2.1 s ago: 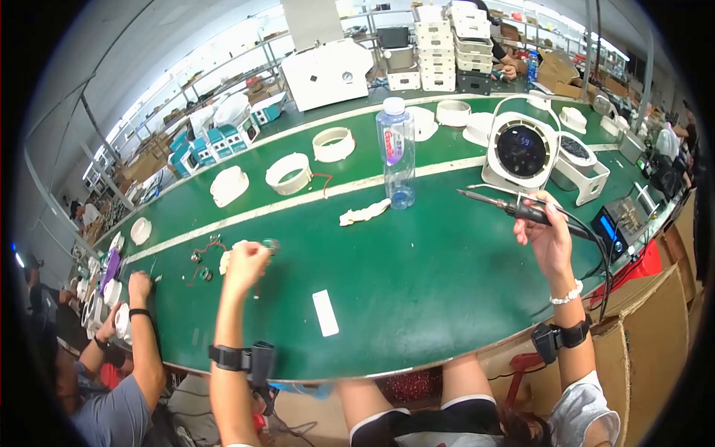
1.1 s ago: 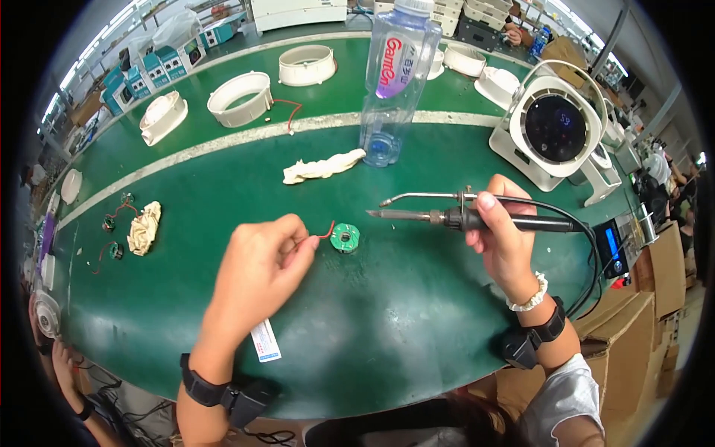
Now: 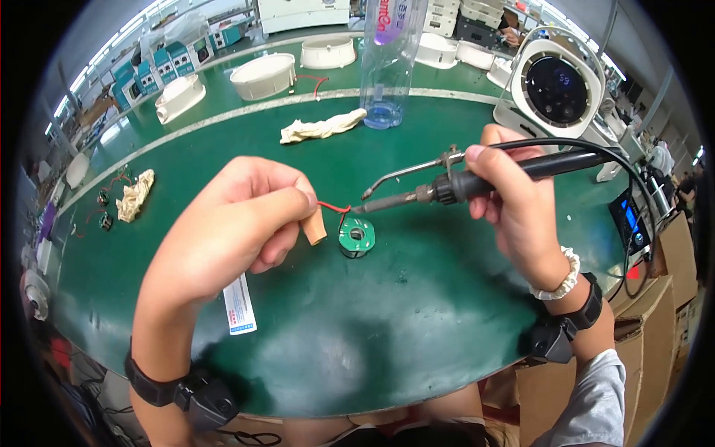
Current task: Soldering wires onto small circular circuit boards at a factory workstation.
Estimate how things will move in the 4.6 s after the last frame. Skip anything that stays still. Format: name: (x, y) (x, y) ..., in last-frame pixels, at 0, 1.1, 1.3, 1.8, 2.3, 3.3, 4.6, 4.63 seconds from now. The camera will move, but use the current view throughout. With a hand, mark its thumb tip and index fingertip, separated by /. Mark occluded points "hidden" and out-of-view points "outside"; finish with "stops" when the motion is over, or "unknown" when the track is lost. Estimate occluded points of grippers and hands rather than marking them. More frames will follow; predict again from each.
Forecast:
soldering iron: (460, 186) (549, 107) (557, 101) (556, 103) (544, 102) (458, 187) (450, 198) (448, 197)
round green circuit board motor: (356, 236) (347, 239) (355, 230) (344, 209) (345, 202) (358, 225) stops
red and black wire with white plug: (331, 207) hidden hidden hidden hidden (321, 222) (332, 229) (331, 228)
left hand: (314, 205)/(309, 235) (320, 241)/(340, 221) (328, 241)/(340, 228) (330, 213)/(355, 190) (324, 222)/(335, 213) (307, 239)/(281, 255) (311, 247)/(282, 260) (310, 248)/(282, 261)
right hand: (471, 145)/(493, 178) (571, 84)/(567, 102) (578, 79)/(572, 90) (580, 76)/(572, 96) (578, 68)/(555, 92) (485, 132)/(470, 158) (482, 140)/(484, 181) (481, 141)/(484, 181)

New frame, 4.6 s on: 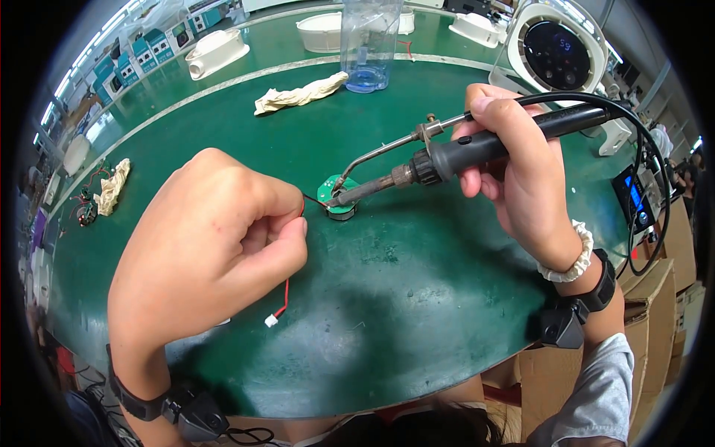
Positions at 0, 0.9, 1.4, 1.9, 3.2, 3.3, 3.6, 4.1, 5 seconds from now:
soldering iron: (445, 160) (450, 165) (449, 165) (447, 166) (503, 96) (500, 98) (501, 108) (497, 114) (487, 114)
round green circuit board motor: hidden hidden hidden hidden (73, 224) (73, 224) (73, 224) (86, 212) (288, 218)
left hand: (281, 226)/(249, 242) (278, 241)/(246, 251) unknown
right hand: (482, 93)/(486, 141) (485, 94)/(474, 140) (482, 96)/(477, 147) (483, 97)/(481, 152) (540, 53)/(520, 69) (539, 56)/(519, 70) (539, 67)/(517, 81) (528, 66)/(517, 93) (525, 60)/(507, 83)

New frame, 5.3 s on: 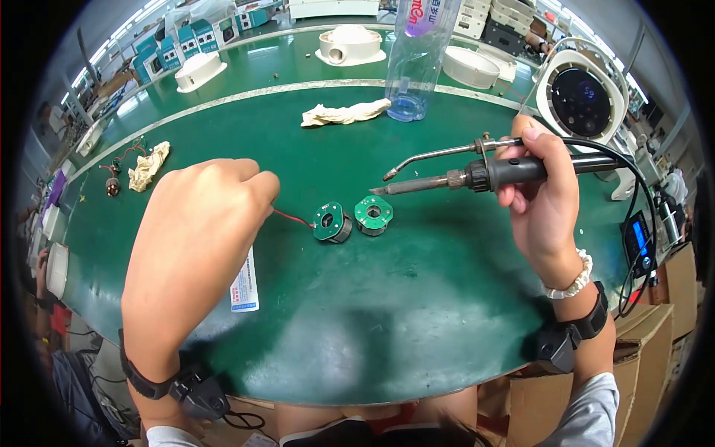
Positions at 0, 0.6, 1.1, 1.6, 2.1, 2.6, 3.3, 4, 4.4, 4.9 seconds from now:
soldering iron: (494, 173) (478, 188) (470, 203) (465, 206) hidden hidden (469, 209) (469, 208) (495, 172) (505, 164)
round green circuit board motor: (331, 222) (350, 224) (366, 225) stops
red and black wire with white plug: (288, 217) (324, 215) (335, 222) (335, 226) (336, 229) (336, 230) (336, 239) (334, 245) (337, 251) hidden
left hand: (255, 211)/(255, 200) (299, 215)/(302, 204) (302, 220)/(300, 215) (301, 225)/(301, 224) (304, 226)/(303, 225) (303, 229)/(302, 227) (307, 248)/(293, 246) (307, 254)/(296, 250) (316, 262)/(306, 260) (382, 435)/(376, 430)
right hand: (530, 124)/(515, 148) (516, 133)/(506, 174) (507, 142)/(502, 188) (498, 149)/(493, 194) unknown

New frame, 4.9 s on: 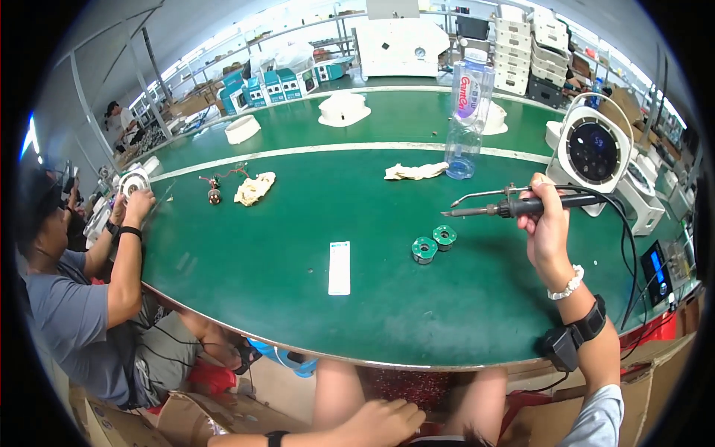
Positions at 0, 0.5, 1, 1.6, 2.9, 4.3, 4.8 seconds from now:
soldering iron: (518, 208) (521, 201) (547, 193) (530, 188) (532, 194) stops
left hand: (413, 426)/(409, 419) (402, 409)/(406, 405) (359, 412)/(354, 405) (382, 404)/(385, 396) (360, 350)/(364, 346) (271, 264)/(271, 235) (253, 258)/(248, 242)
right hand: (539, 177)/(533, 197) (543, 171)/(533, 189) (553, 160)/(542, 158) (553, 165)/(542, 182) (554, 167)/(543, 173) stops

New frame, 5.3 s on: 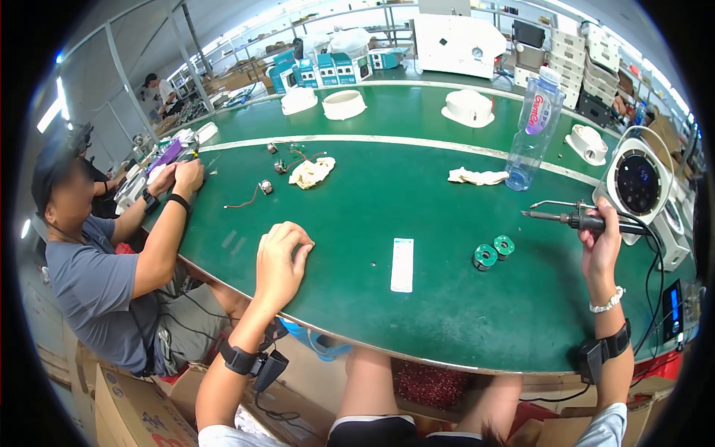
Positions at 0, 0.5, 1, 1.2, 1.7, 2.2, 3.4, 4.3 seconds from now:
bunch of wired circuit board motors: (271, 179) (271, 179) (271, 179) (271, 179) (270, 181) (270, 181) (307, 156) (292, 149)
left hand: (308, 249)/(306, 246) (304, 246)/(305, 241) (283, 192)/(283, 171) (283, 185)/(282, 177) (292, 170)/(292, 163) (252, 195)/(253, 189) (301, 150)/(293, 157) (276, 168)/(278, 171)
right hand: (606, 200)/(595, 203) (606, 200)/(595, 203) (606, 200)/(595, 205) (605, 202)/(595, 209) (605, 203)/(595, 210) (606, 203)/(596, 211) (605, 205)/(594, 216) (601, 207)/(593, 219)

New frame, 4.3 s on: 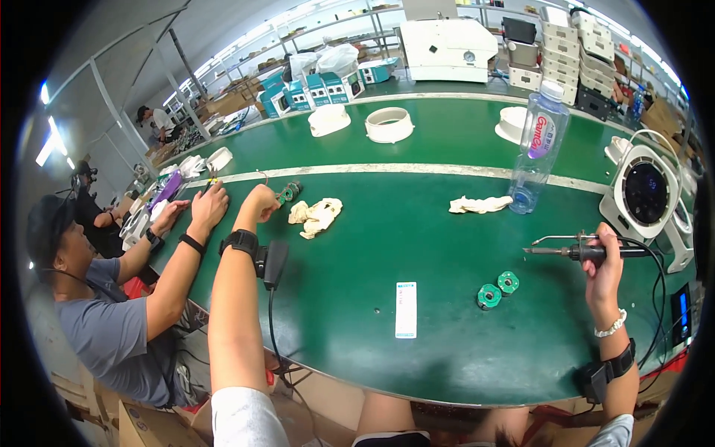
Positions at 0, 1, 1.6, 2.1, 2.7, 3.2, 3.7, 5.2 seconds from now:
soldering iron: (583, 253) (586, 249) (601, 232) (604, 230) (605, 230) (605, 227) (568, 263) (552, 270)
bunch of wired circuit board motors: (288, 193) (281, 203) (541, 359) (529, 278) (523, 288) (538, 304) (549, 292) (546, 284)
left hand: (276, 203)/(278, 207) (266, 192)/(268, 193) (478, 291)/(474, 296) (466, 234)/(458, 240) (464, 246)/(475, 238) (491, 257)/(489, 255) (482, 277)/(482, 274) (476, 263)/(485, 263)
right hand: (607, 229)/(599, 242) (609, 225)/(600, 235) (622, 213)/(612, 226) (626, 213)/(616, 221) (628, 213)/(616, 224) (629, 212)/(616, 223) (593, 234)/(582, 248) (572, 242)/(566, 264)

